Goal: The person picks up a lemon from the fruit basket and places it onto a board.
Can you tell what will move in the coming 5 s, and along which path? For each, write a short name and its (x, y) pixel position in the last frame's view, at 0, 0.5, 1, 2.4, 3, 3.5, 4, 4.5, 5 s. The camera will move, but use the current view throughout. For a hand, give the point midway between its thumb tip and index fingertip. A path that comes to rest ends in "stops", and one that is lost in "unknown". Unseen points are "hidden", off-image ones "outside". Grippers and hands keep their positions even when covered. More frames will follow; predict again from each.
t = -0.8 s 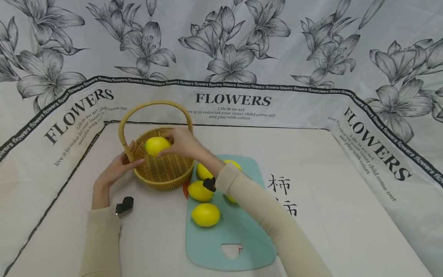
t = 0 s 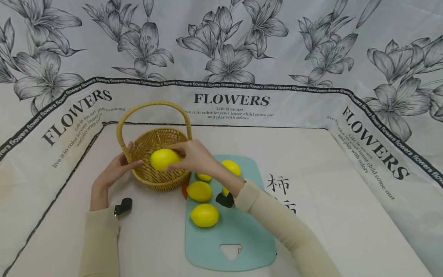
yellow lemon: (165, 160) (172, 163) (182, 167) (215, 186) (230, 198) (236, 206) (241, 214) stops
right hand: (173, 159) (180, 163) (190, 166) (224, 185) (237, 196) (244, 206) (248, 214) (249, 212) (250, 210)

